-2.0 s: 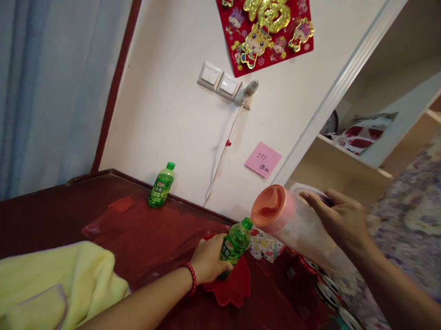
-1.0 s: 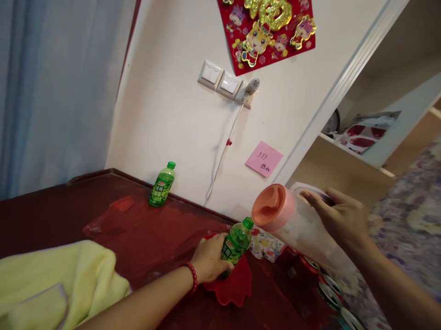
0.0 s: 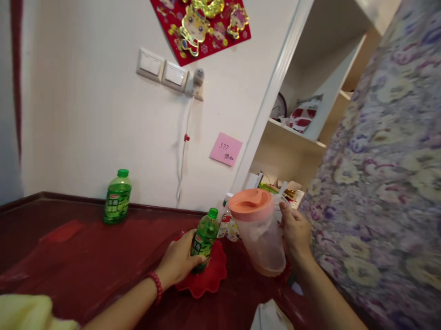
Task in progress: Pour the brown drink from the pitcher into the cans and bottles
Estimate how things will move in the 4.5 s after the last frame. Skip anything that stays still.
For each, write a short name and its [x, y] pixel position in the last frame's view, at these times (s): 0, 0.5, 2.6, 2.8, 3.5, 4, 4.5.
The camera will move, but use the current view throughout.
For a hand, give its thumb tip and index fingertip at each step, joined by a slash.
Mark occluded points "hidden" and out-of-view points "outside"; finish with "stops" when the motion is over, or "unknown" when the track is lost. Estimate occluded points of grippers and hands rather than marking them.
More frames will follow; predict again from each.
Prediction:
clear pitcher with orange lid: [259, 231] [263, 250] stops
green bottle cap: hidden hidden outside outside [215, 211] stops
right hand: [282, 202]/[283, 220] [295, 231]/[287, 247] outside outside [213, 211]/[207, 207] [210, 212]/[210, 211] [213, 209]/[210, 210]

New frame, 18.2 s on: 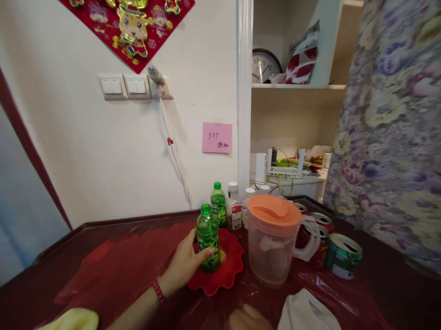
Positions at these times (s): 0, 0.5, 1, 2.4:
clear pitcher with orange lid: [272, 240] [272, 240] [272, 240] [255, 213]

